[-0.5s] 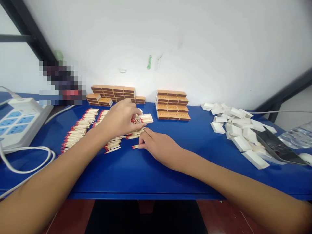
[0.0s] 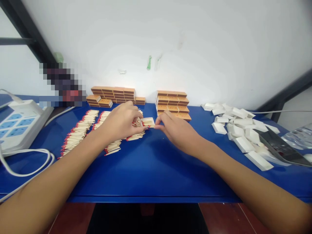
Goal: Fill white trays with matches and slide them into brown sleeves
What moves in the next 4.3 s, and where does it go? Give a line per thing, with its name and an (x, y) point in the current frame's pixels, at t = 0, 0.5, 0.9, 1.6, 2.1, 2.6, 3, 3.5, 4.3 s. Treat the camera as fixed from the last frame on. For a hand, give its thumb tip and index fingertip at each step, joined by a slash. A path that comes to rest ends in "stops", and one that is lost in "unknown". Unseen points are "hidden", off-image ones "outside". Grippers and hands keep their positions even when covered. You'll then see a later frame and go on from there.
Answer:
white matchbox tray: (148, 122) (147, 120) (146, 118) (146, 117) (145, 116) (144, 116) (144, 116) (145, 116) (146, 119)
small bunch of red-tipped matches: hidden hidden hidden (135, 145) (135, 145) (137, 143) (137, 144) (135, 147) (150, 128)
left hand: (146, 128)/(141, 123) (145, 125)/(141, 120) (143, 123)/(138, 119) (142, 123)/(139, 118) (142, 122)/(138, 117) (142, 122)/(137, 118) (143, 122)/(137, 118) (143, 122)/(136, 119) (144, 125)/(138, 121)
right hand: (155, 125)/(157, 127) (150, 128)/(150, 130) (138, 143)/(136, 143) (141, 138)/(137, 136) (140, 140)/(141, 140) (144, 136)/(143, 138) (145, 140)/(144, 142) (140, 145)/(143, 146) (155, 127)/(156, 129)

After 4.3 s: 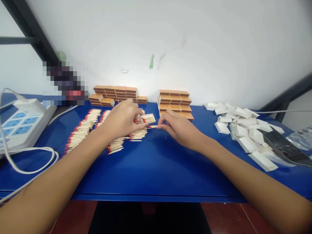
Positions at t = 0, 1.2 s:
white matchbox tray: (148, 118) (154, 126)
left hand: (147, 124)/(140, 120) (153, 131)/(147, 126)
right hand: (157, 126)/(159, 128) (162, 120)/(164, 122)

